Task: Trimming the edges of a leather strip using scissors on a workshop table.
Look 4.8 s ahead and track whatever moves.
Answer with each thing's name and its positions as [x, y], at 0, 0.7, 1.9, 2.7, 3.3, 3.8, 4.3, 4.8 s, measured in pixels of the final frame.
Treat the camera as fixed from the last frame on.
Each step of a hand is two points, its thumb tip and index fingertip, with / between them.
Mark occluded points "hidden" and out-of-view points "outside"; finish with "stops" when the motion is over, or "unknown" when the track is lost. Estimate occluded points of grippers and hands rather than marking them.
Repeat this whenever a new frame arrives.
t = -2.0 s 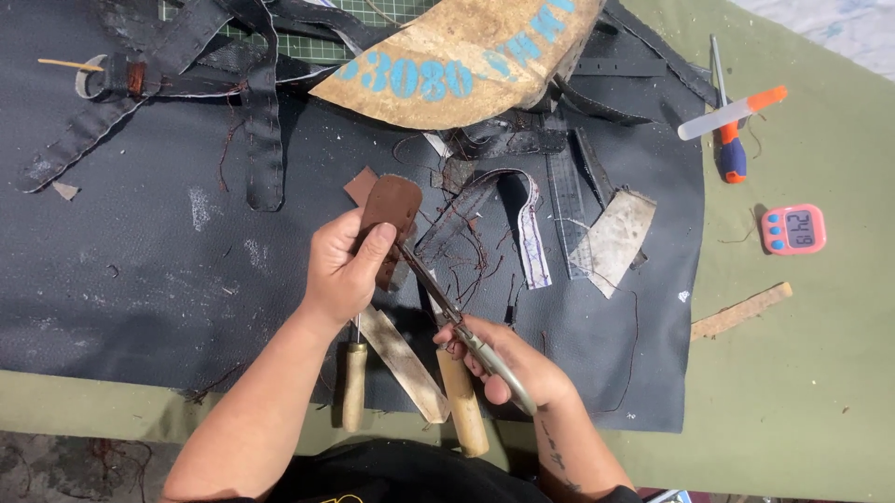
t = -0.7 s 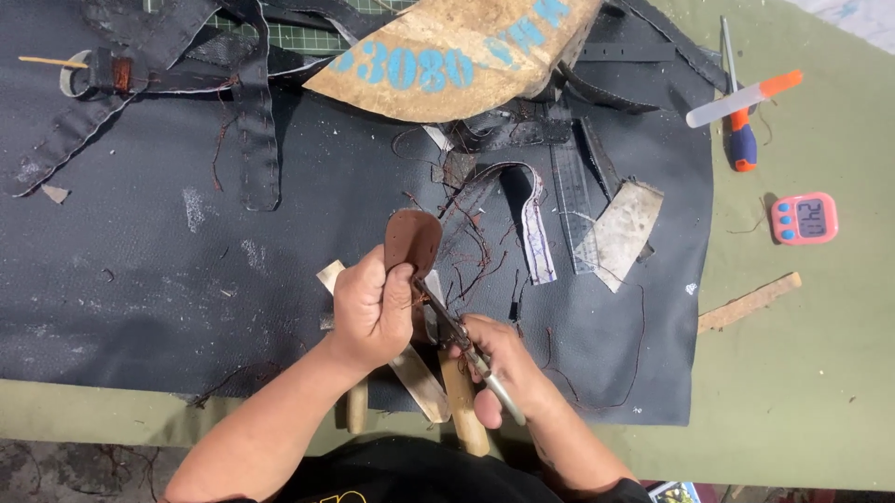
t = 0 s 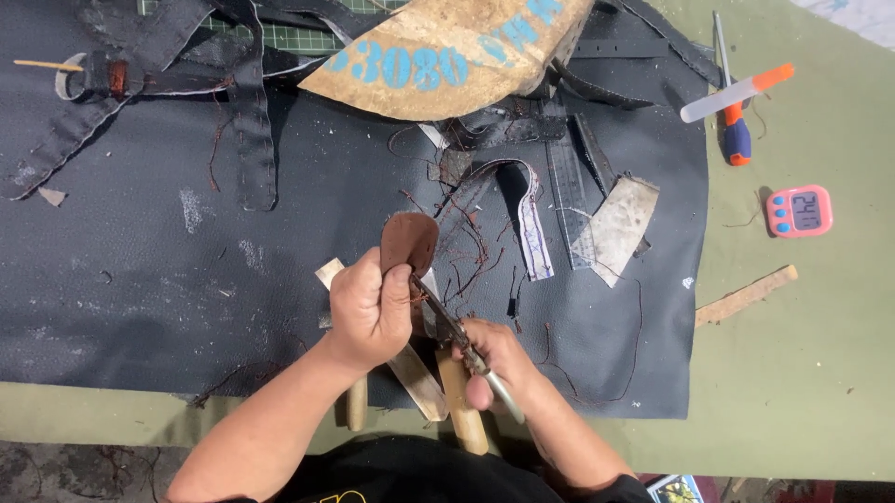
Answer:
brown leather strip: [407, 246] [402, 242] [409, 250] [405, 265] [409, 267] [397, 250] [385, 243] [380, 252]
large metal scissors: [467, 349] [466, 331] [462, 337] [461, 346] [463, 349] [460, 344] [460, 325] [462, 329]
left hand: [400, 270]/[404, 279] [411, 252]/[422, 250] [405, 254]/[411, 275] [410, 271]/[416, 294] [415, 280]/[415, 303] [395, 263]/[407, 277] [394, 240]/[403, 238] [396, 244]/[406, 240]
right hand: [481, 395]/[466, 364] [489, 382]/[454, 349] [492, 412]/[437, 336] [486, 411]/[454, 362] [486, 411]/[447, 354] [481, 413]/[449, 358] [496, 406]/[444, 339] [500, 404]/[446, 339]

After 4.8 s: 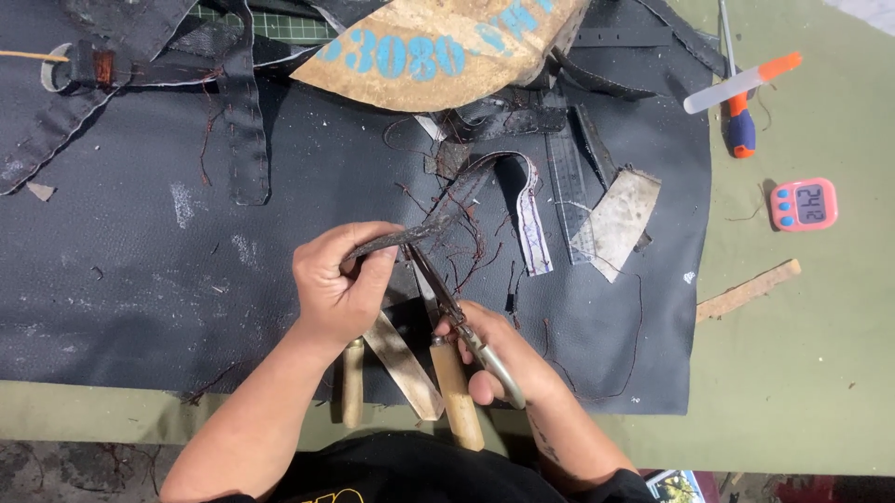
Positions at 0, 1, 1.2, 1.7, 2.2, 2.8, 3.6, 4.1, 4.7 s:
brown leather strip: [375, 245] [414, 258] [391, 218] [420, 232] [475, 277] [451, 297] [442, 288] [444, 288] [449, 278]
large metal scissors: [460, 323] [477, 347] [584, 287] [485, 251] [465, 248] stops
left hand: [391, 236]/[401, 232] [405, 268]/[401, 301] [390, 235]/[407, 258] [420, 242]/[430, 260] [467, 279]/[475, 267] [462, 301]/[454, 291] [464, 288]/[448, 294] [466, 287]/[455, 289] [461, 283]/[459, 285]
right hand: [498, 399]/[444, 333] [512, 376]/[460, 344] [607, 368]/[521, 301] [483, 287]/[511, 246] [464, 298]/[474, 288] [453, 304]/[451, 315] [454, 301]/[457, 310] [447, 307]/[455, 308] [464, 290]/[462, 300]

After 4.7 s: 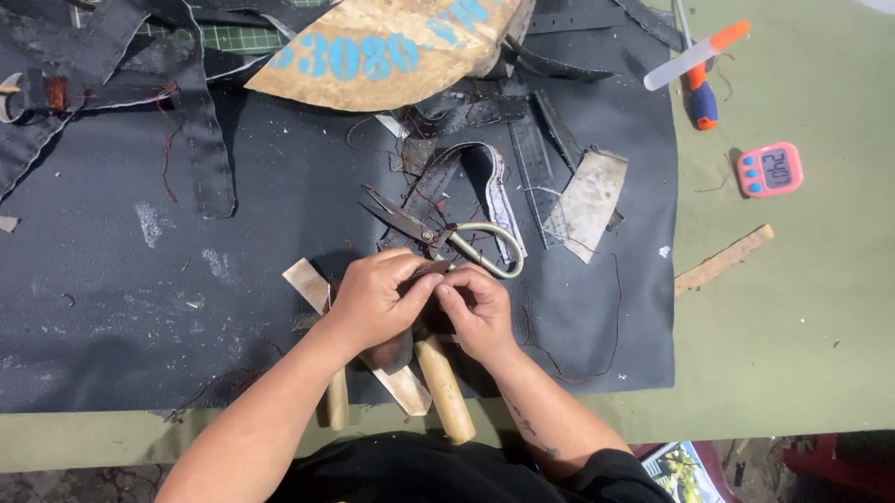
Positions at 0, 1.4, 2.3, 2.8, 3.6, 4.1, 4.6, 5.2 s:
brown leather strip: [424, 271] [410, 275] [335, 235] [408, 221] [434, 215] [428, 207] [393, 175] [400, 215]
large metal scissors: [441, 236] [441, 236] [441, 236] [441, 236] [441, 236] [450, 247] [479, 285] [445, 294]
left hand: [435, 275]/[435, 277] [431, 269]/[429, 263] [199, 167]/[210, 169] [256, 169]/[254, 164] [323, 190]/[314, 173] [385, 237]/[380, 206] [327, 191]/[344, 190] [357, 230]/[367, 221]
right hand: [441, 282]/[439, 292] [435, 305]/[474, 249] [469, 275]/[477, 267] [559, 233]/[566, 223] [579, 231]/[599, 215] [460, 286]/[467, 242] [477, 338]/[472, 289] [504, 364]/[430, 314]

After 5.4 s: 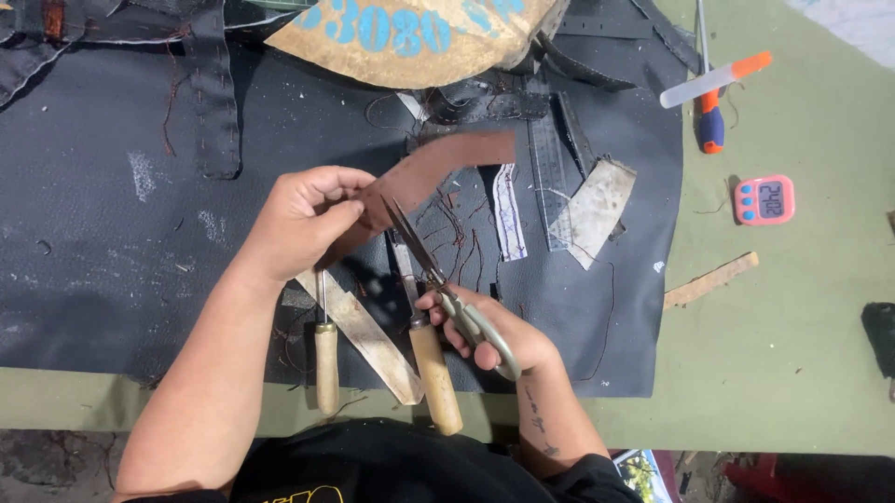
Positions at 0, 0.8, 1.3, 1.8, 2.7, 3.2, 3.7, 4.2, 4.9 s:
brown leather strip: [397, 189] [393, 226] [376, 199] [382, 205] [389, 196] [395, 194] [423, 204] [404, 202] [403, 200]
left hand: [362, 206]/[380, 183] [348, 184]/[383, 203] [353, 202]/[360, 150] [353, 203]/[370, 163] [372, 207]/[385, 182] [380, 209]/[388, 189] [404, 235]/[419, 223] [384, 215]/[397, 203] [379, 221]/[387, 198]
right hand: [498, 364]/[426, 310] [497, 351]/[427, 307] [500, 355]/[426, 312] [501, 353]/[427, 312] [492, 347]/[424, 305] [491, 357]/[423, 309] [490, 332]/[430, 313] [508, 335]/[435, 321] [480, 342]/[432, 333]

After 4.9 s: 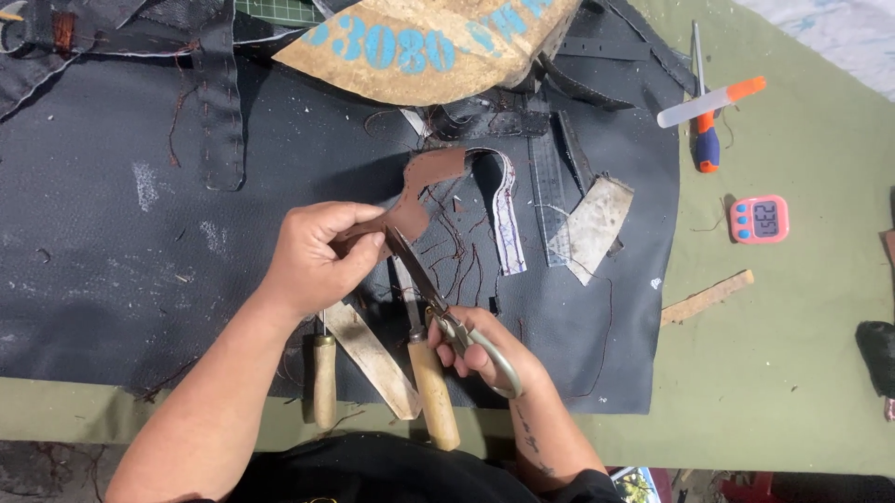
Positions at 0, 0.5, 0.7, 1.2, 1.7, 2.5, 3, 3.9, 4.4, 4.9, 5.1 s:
brown leather strip: [406, 217] [409, 220] [407, 220] [423, 227] [425, 229] [419, 227] [363, 192] [374, 190] [379, 207] stops
left hand: [382, 237]/[390, 214] [385, 238]/[392, 225] [383, 237]/[390, 229] [398, 249]/[383, 271] [400, 253]/[377, 276] [397, 248]/[381, 274] [347, 212]/[360, 217] [353, 208]/[365, 208] [379, 229]/[385, 214] stops
right hand: [481, 359]/[433, 348] [486, 363]/[431, 349] [489, 364]/[432, 349] [486, 369]/[429, 342] [476, 379]/[430, 351] [475, 380]/[427, 346] [481, 388]/[428, 347] [480, 377]/[423, 342] [479, 384]/[425, 344] stops

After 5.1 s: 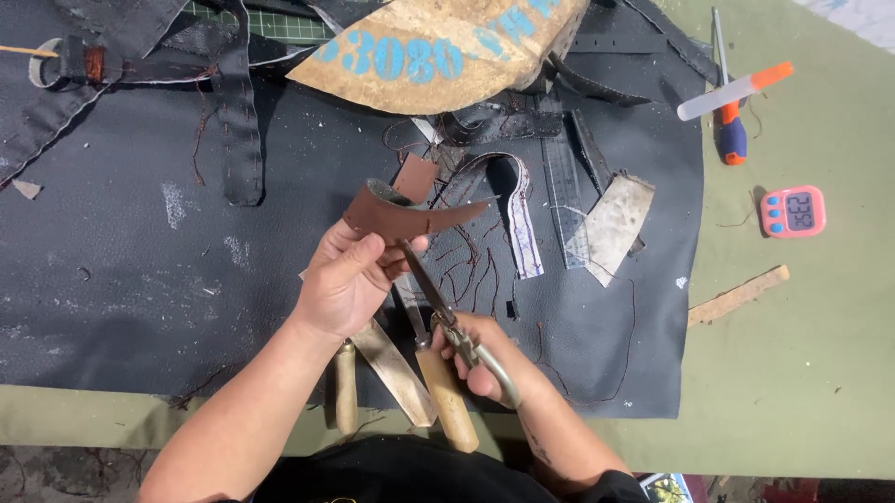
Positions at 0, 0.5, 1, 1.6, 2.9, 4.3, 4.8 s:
brown leather strip: [386, 217] [383, 218] [375, 221] [342, 259] [400, 230] [376, 238] [379, 244]
left hand: [381, 239]/[389, 222] [381, 240]/[389, 220] [385, 243]/[389, 230] [393, 263]/[406, 256] [376, 231]/[387, 226] [372, 244]/[386, 229] [378, 249]/[388, 235]
right hand: [494, 395]/[436, 352] [492, 395]/[434, 352] [488, 396]/[434, 353] [447, 373]/[436, 352] [465, 403]/[434, 345] [486, 387]/[430, 344] [484, 388]/[431, 346]

